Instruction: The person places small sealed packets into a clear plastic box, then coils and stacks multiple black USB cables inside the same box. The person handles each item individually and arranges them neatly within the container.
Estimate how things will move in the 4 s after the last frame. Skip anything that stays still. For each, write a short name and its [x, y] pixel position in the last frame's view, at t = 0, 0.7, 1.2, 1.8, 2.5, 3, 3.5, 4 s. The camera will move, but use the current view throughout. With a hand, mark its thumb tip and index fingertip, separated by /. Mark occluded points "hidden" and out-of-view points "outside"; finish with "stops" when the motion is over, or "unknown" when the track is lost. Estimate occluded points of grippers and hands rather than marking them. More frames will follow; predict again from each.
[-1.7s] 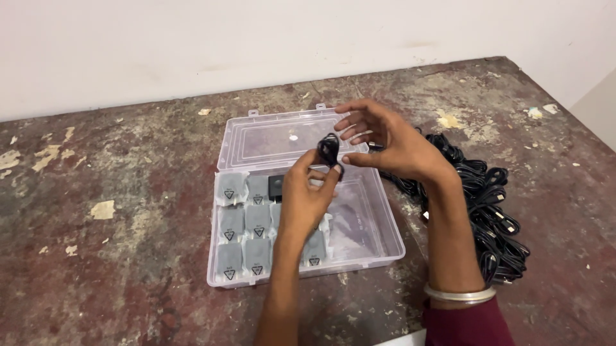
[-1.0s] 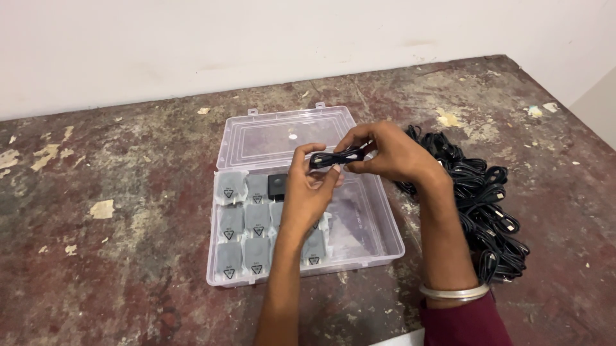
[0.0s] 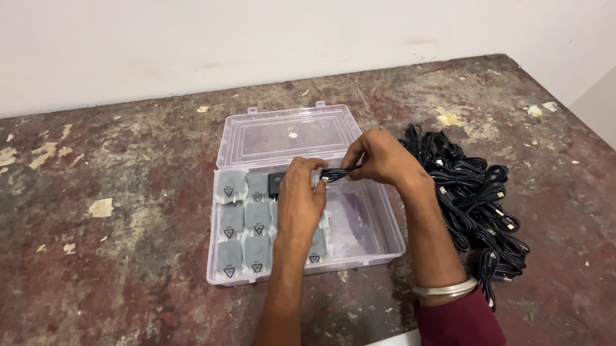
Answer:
coiled black USB cable: hidden hidden hidden [409, 153] [391, 136] [355, 140] [325, 142] [324, 137]
left hand: [324, 181]/[323, 161] [336, 197]/[335, 179] [347, 202]/[342, 188] [357, 192]/[354, 175] [351, 183]/[350, 169] [364, 168]/[343, 134] [337, 150]/[322, 129] [324, 140]/[311, 118]
right hand: [350, 179]/[346, 166] [345, 170]/[343, 162] [403, 144]/[403, 132] [400, 176]/[399, 145] [382, 150]/[376, 118] [350, 149]/[343, 117] [329, 159]/[325, 104] [341, 155]/[330, 131]

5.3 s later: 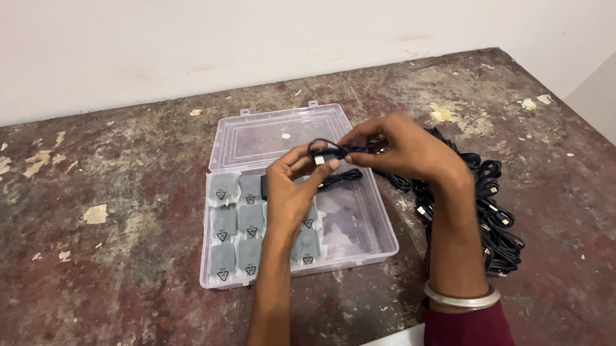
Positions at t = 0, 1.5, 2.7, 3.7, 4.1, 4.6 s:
coiled black USB cable: [345, 150] [334, 188] [339, 187] stops
left hand: [337, 166]/[328, 147] [332, 201]/[323, 186] [329, 196]/[320, 188] [333, 211]/[333, 190] stops
right hand: [353, 163]/[343, 148] [353, 192]/[343, 180] [382, 140]/[375, 136] [381, 181]/[378, 157] [384, 178]/[383, 153] [379, 174]/[378, 158]

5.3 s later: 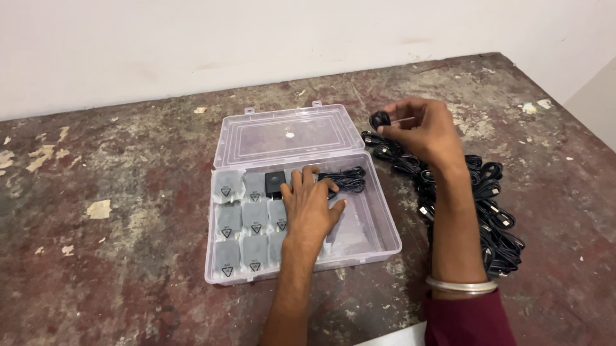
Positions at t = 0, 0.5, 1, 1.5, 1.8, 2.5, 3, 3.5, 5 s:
coiled black USB cable: [383, 125] [367, 136] [347, 158] [340, 164] [338, 168] [339, 175] [341, 186] [345, 195] [346, 201]
left hand: [344, 207]/[335, 190] [343, 200]/[335, 178] [329, 159]/[312, 128] [342, 156]/[335, 151] [336, 160]/[332, 153] [330, 166]/[325, 162] [332, 189]/[327, 179] [334, 198]/[334, 186] [334, 214]/[338, 188]
right hand: [380, 132]/[385, 116] [365, 139]/[368, 117] [348, 165]/[343, 143] [344, 169]/[339, 149] [346, 177]/[339, 156] [352, 183]/[347, 173] [358, 193]/[349, 182] [356, 201]/[344, 190] [355, 208]/[346, 190]

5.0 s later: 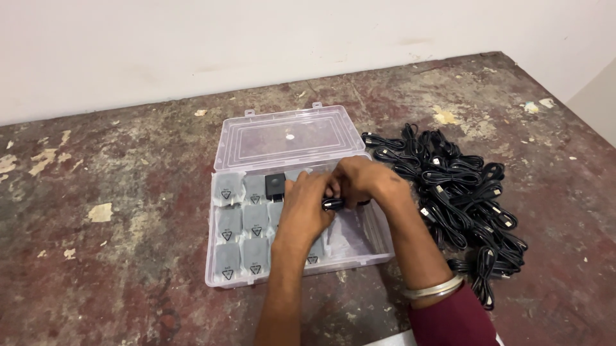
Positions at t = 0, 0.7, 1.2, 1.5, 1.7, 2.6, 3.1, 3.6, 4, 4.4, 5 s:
coiled black USB cable: [397, 159] [397, 159] [397, 159] [388, 154] [388, 153] [381, 137] [374, 130] [364, 132] [349, 153] [346, 152] [346, 164]
left hand: [331, 215]/[335, 189] [332, 206]/[332, 181] [331, 206]/[331, 183] [333, 208]/[333, 183] [339, 204]/[333, 185] [334, 211]/[334, 192] [334, 212]/[332, 190] [332, 212]/[331, 188] [335, 212]/[330, 188] [340, 208]/[332, 185] [338, 166]/[328, 157]
right hand: [352, 209]/[343, 190] [357, 148]/[352, 144] [397, 131]/[395, 126] [387, 160]/[389, 146] [385, 166]/[387, 147] [375, 145]/[382, 130] [371, 136]/[374, 120] [361, 143]/[363, 122] [351, 163]/[344, 143] [348, 165]/[342, 144] [349, 176]/[342, 162]

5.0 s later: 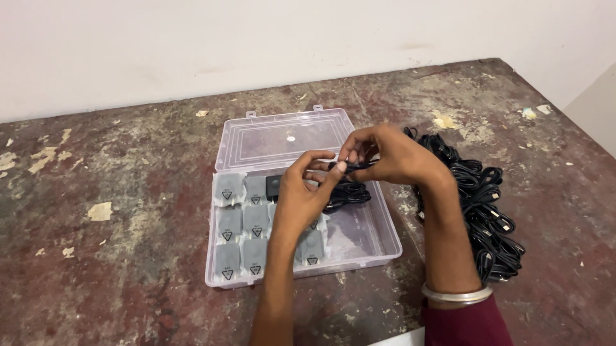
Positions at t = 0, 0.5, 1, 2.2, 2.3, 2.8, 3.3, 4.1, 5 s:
coiled black USB cable: [352, 166] [351, 185] [344, 192] [351, 204] stops
left hand: [344, 168]/[334, 159] [347, 184]/[344, 178] [342, 199]/[339, 186] [346, 216]/[343, 200] [346, 218]/[344, 202] [341, 223]/[341, 207] [344, 222]/[341, 209] [342, 215]/[336, 193] [344, 219]/[341, 197]
right hand: [355, 178]/[348, 164] [356, 196]/[346, 180] [356, 199]/[348, 182] [357, 177]/[359, 161] [355, 177]/[356, 162] [353, 174]/[356, 160] [375, 143]/[379, 136] [382, 157]/[384, 133] [383, 162]/[387, 146]

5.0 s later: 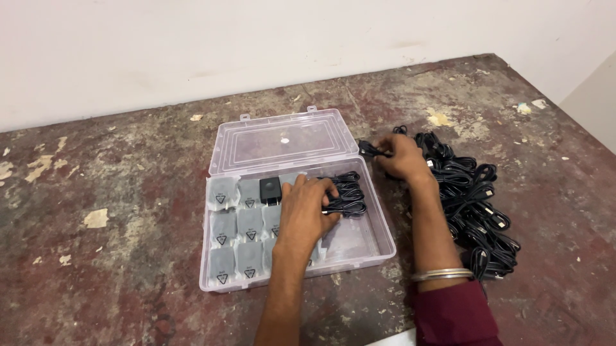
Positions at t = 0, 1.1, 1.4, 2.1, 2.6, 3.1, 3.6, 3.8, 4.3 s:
coiled black USB cable: [377, 151] [349, 145] [344, 155] [341, 177] [344, 192] [342, 202] [347, 210] [345, 218] [348, 219]
left hand: [337, 219]/[334, 197] [344, 212]/[337, 196] [337, 198]/[330, 186] [336, 187]/[327, 164] [337, 205]/[333, 180] [334, 217]/[331, 195] [337, 229]/[334, 209] [338, 234]/[335, 213] [339, 237]/[332, 214]
right hand: [377, 161]/[380, 145] [354, 139]/[340, 127] [350, 152]/[337, 141] [345, 173]/[338, 166] [349, 190]/[348, 182] [345, 183]/[342, 173] [344, 172]/[343, 168] stops

